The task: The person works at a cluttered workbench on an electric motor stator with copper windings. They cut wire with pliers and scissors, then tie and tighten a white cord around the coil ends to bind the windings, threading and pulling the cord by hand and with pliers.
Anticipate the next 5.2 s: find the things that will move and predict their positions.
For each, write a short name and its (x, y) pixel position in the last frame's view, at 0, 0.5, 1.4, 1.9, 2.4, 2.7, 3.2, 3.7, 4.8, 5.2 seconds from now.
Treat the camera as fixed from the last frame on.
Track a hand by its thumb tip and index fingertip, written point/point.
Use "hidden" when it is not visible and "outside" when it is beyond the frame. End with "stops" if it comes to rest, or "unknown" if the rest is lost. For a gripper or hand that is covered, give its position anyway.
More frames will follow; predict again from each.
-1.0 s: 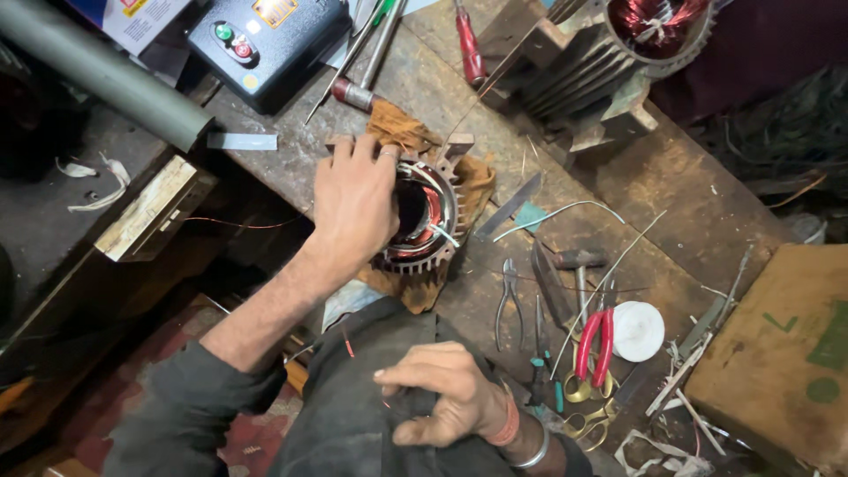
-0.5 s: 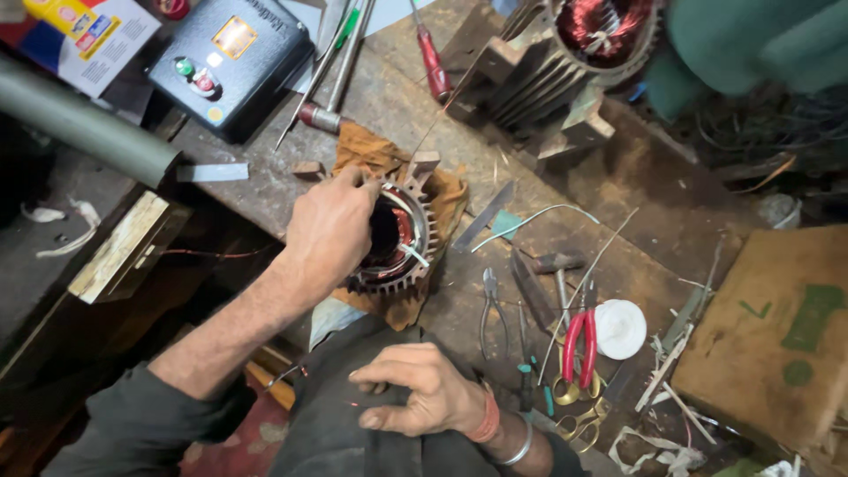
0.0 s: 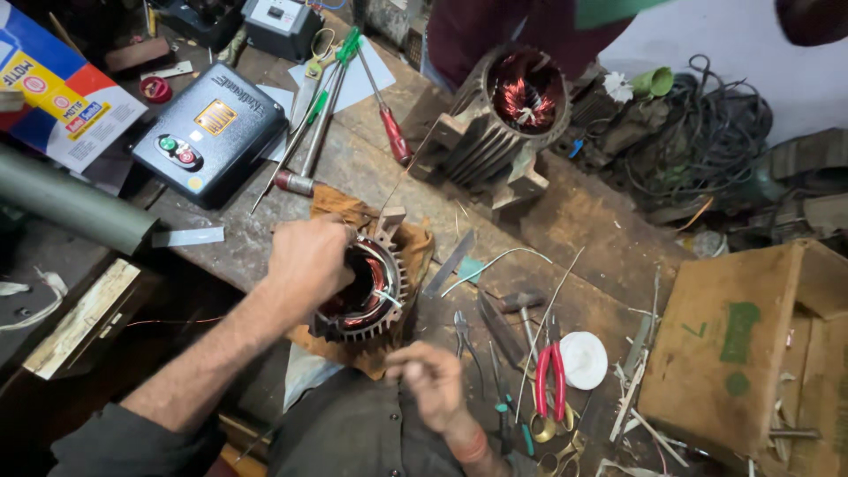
motor stator with copper windings and white leads: (355, 284) (346, 285) (349, 264) stops
flat steel blade: (449, 264) (449, 264) (449, 264) (449, 264) (451, 257) (446, 258) (453, 259) (421, 371) (320, 373) (335, 351)
copper lead wire with white sleeve: hidden (303, 337) (303, 337) (353, 360) (272, 357) (293, 369) (296, 362) (284, 364) (255, 379) (268, 372)
left hand: (341, 269)/(339, 251) (344, 275)/(322, 210) (370, 354)/(304, 323) (340, 367)/(359, 368) (234, 424)/(243, 441) outside outside (274, 468)/(273, 467) outside (276, 474)/(267, 476)
right hand: (408, 370)/(391, 361) (431, 316)/(431, 274) (441, 306)/(428, 286) (574, 372)/(579, 365) (432, 274)/(447, 270) (425, 270)/(449, 254) (453, 265)/(451, 258) (413, 379)/(396, 359) (333, 406)/(325, 397) (350, 390)/(346, 387)

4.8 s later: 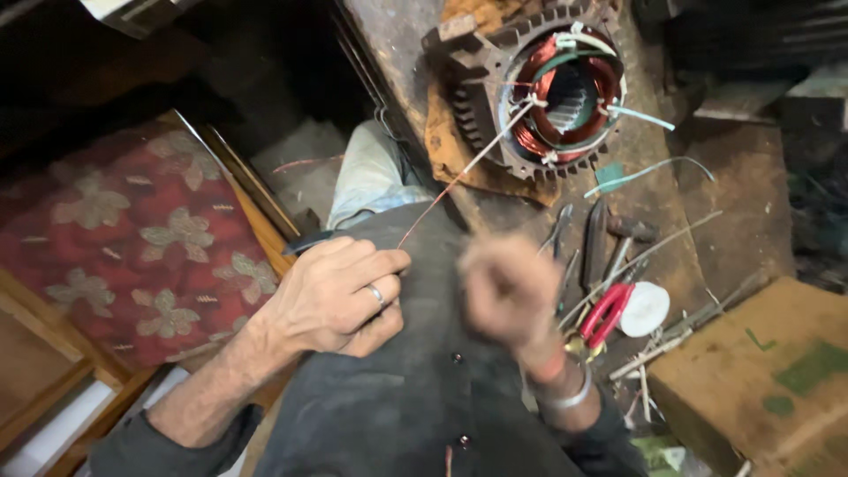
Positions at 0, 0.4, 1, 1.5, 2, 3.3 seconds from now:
flat steel blade: (469, 215) (487, 196) (427, 273) hidden hidden (480, 214)
left hand: (391, 299)/(381, 290) (387, 290)/(379, 288) (378, 291)/(375, 288) (368, 306)/(367, 290) (382, 299)/(373, 290) (333, 270)/(351, 275)
right hand: (468, 256)/(467, 243) (483, 246)/(482, 241) (478, 270)/(472, 269) (483, 265)/(480, 268) (474, 245)/(471, 243) (480, 257)/(483, 266)

